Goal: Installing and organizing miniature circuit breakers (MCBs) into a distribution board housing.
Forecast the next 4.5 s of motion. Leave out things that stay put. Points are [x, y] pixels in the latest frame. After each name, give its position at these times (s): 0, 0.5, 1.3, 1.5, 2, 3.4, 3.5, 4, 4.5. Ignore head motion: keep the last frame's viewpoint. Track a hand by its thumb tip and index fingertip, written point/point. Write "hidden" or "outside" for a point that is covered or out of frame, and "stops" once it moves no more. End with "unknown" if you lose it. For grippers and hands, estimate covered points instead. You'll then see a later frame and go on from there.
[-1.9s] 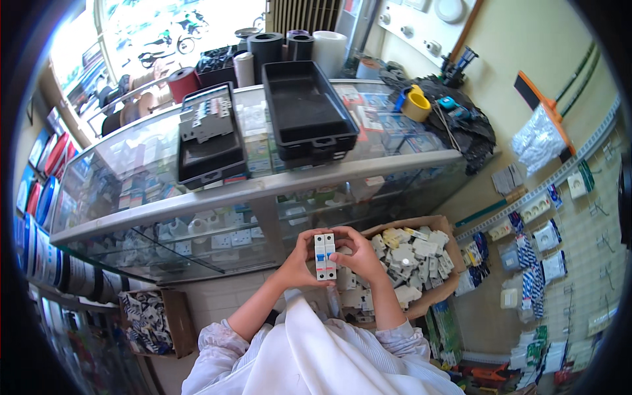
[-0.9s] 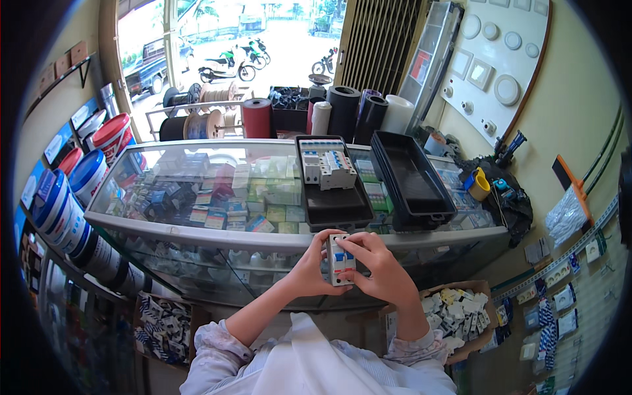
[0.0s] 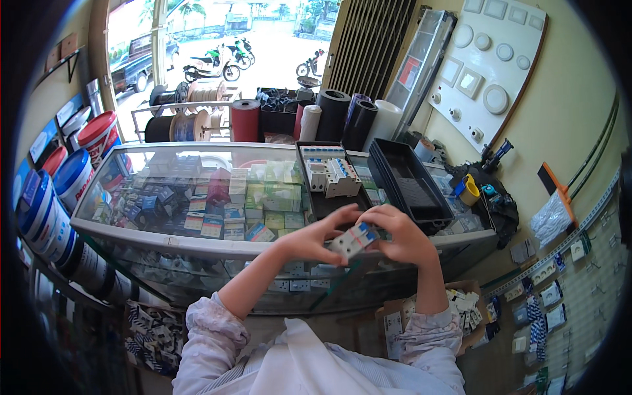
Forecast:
pair of white circuit breakers with blue switches: [354, 240] [346, 190] [358, 197] [352, 203] [353, 197] [347, 194] stops
left hand: [342, 265]/[356, 211] [336, 207]/[327, 187] [357, 225]/[345, 200] [359, 228]/[341, 199] [342, 210]/[339, 184] [330, 201]/[322, 181] [330, 201]/[322, 180] [337, 199]/[322, 175] [336, 204]/[324, 193]
right hand: [371, 250]/[361, 227] [354, 201]/[355, 182] [353, 196]/[373, 184] [347, 193]/[369, 186] [359, 213]/[365, 190] [351, 205]/[361, 181] [351, 205]/[361, 180] [337, 167]/[337, 154] [328, 170]/[329, 165]

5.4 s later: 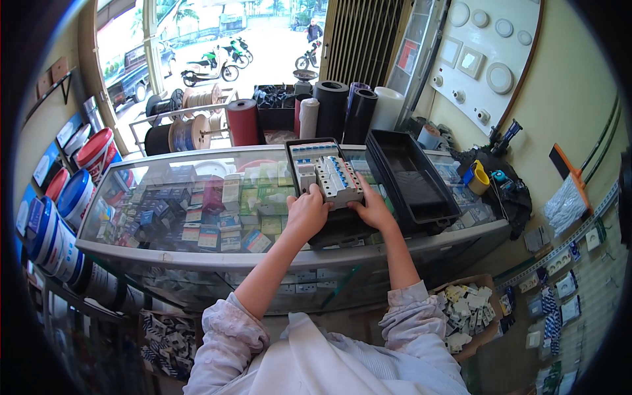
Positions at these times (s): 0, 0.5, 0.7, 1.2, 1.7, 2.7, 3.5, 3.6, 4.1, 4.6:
left hand: [329, 205]/[317, 198] [330, 203]/[316, 192] [329, 211]/[318, 193] [410, 298]/[418, 281] [442, 315]/[442, 305] [420, 318]/[422, 300] [430, 319]/[430, 304] [430, 320]/[430, 305] stops
right hand: [347, 205]/[358, 171] [348, 201]/[360, 171] [354, 209]/[370, 179] [410, 300]/[415, 277] [469, 332]/[472, 323] [455, 317]/[466, 306] [454, 330]/[459, 316] [457, 326]/[460, 315] [481, 317]/[482, 310] [443, 334]/[452, 326]

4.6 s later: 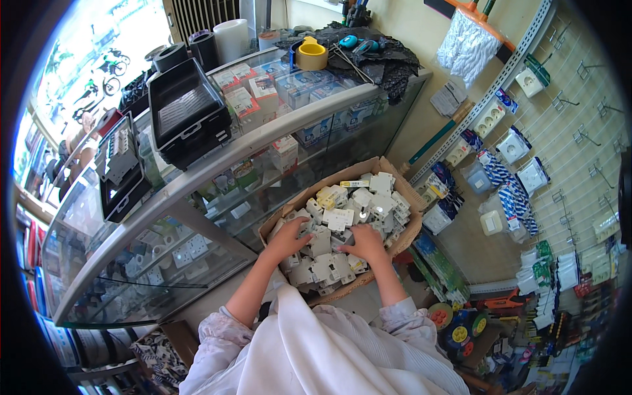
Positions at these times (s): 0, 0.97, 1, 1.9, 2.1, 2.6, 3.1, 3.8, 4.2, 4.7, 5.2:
white circuit breaker with light blue label: hidden hidden hidden [300, 224] [300, 224] [299, 224] [300, 210] [279, 217] stops
off-white circuit breaker: [339, 219] [333, 221] [332, 221] [315, 204] [340, 195] hidden hidden hidden hidden hidden hidden
left hand: [312, 237]/[308, 221] [292, 229]/[288, 214] [291, 229]/[287, 214] [286, 229]/[282, 216] [286, 229]/[283, 215] [284, 229]/[281, 216] [301, 217]/[293, 208] [284, 217]/[274, 211] [286, 220]/[276, 212] stops
right hand: [343, 249]/[353, 235] [330, 235]/[338, 208] [323, 235]/[330, 207] [318, 227]/[327, 194] [334, 213]/[343, 185] [304, 237]/[308, 214] [307, 223]/[314, 209] [320, 286]/[308, 253] [328, 270]/[319, 243] [325, 279]/[314, 253] [334, 258]/[331, 249]

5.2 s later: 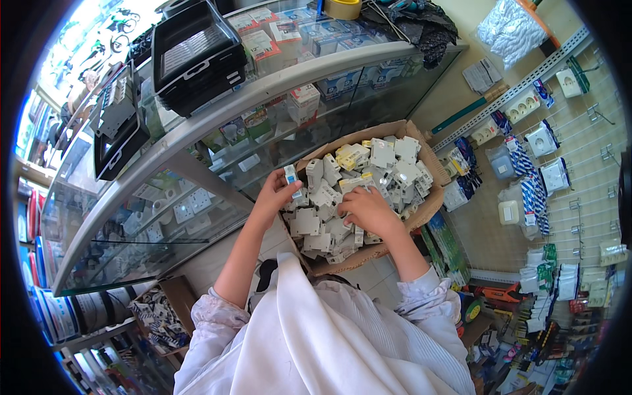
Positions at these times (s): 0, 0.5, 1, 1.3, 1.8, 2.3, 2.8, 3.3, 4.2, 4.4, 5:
white circuit breaker with light blue label: [292, 180] [293, 184] [298, 183] [297, 184] [304, 189] [320, 188] stops
white circuit breaker: [348, 216] [358, 195] [373, 169] [373, 169] [373, 169] [373, 169] hidden hidden hidden hidden hidden
plain white circuit breaker: hidden hidden hidden [343, 211] [348, 214] [368, 196] [380, 187] [385, 175] hidden hidden hidden
left hand: [299, 182]/[288, 172] [299, 185]/[289, 174] [305, 185]/[295, 175] [302, 187]/[294, 175] [310, 193]/[299, 180] [328, 195]/[311, 178] [333, 200]/[314, 179] [324, 203]/[315, 180] [318, 200]/[312, 179] unknown
right hand: [349, 225]/[346, 215] [363, 205]/[361, 193] [340, 247]/[340, 227] [344, 244]/[342, 231] [363, 219]/[355, 209] [387, 201]/[384, 186] [393, 189]/[396, 179] [374, 242]/[365, 225] [371, 211]/[372, 199] [358, 233]/[354, 232] [378, 241]/[373, 235]

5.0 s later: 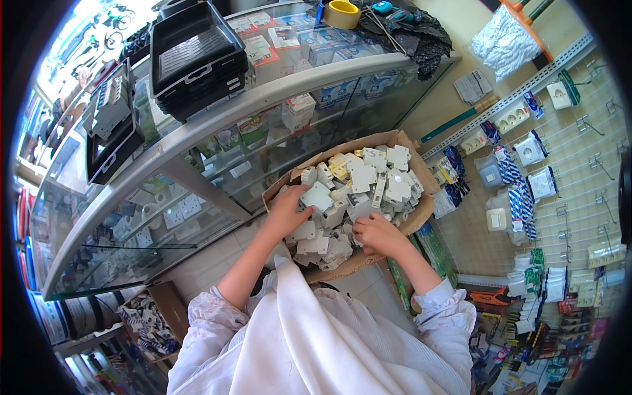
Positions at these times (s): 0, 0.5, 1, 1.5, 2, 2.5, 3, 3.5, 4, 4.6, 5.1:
single white circuit breaker with blue switch and red stripe: hidden [357, 205] [313, 203] [168, 177] [118, 122] [126, 113] [116, 124] [114, 120] [121, 124] [124, 115] [126, 113]
left hand: [313, 210]/[308, 188] [331, 219]/[331, 193] [290, 210]/[291, 194] [153, 196]/[143, 179] [107, 144]/[102, 136] [116, 135]/[111, 127] [107, 141]/[103, 132] [125, 154]/[114, 124] [114, 145]/[111, 127] [116, 133]/[110, 125] [118, 134]/[109, 117]
right hand: [370, 248]/[365, 242] [376, 215]/[377, 203] [335, 212]/[336, 195] [191, 179]/[182, 160] [135, 115]/[128, 101] [138, 108]/[134, 90] [127, 127]/[124, 110] [108, 133]/[117, 121] [126, 120]/[127, 98] [129, 116]/[126, 90] [132, 118]/[130, 94]

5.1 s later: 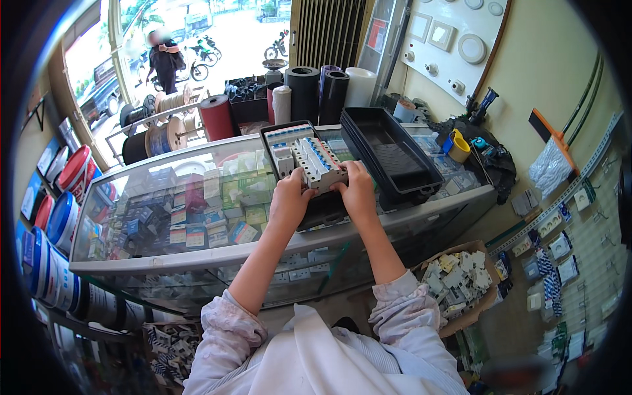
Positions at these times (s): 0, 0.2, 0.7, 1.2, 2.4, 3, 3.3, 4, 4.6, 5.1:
left hand: [313, 193]/[302, 170] [315, 193]/[303, 171] [313, 191]/[305, 171] [322, 190]/[303, 174] [388, 221]/[386, 182] [444, 286]/[451, 269] [437, 288]/[453, 268] [426, 297]/[430, 282] [448, 282]/[448, 272] [452, 280]/[454, 270]
right hand: [334, 187]/[342, 167] [335, 186]/[343, 167] [332, 186]/[345, 165] [334, 186]/[345, 167] [388, 223]/[397, 200] [477, 295]/[481, 289] [475, 295]/[487, 282] [481, 280]/[484, 273] [478, 278]/[479, 272] [472, 292]/[479, 273]

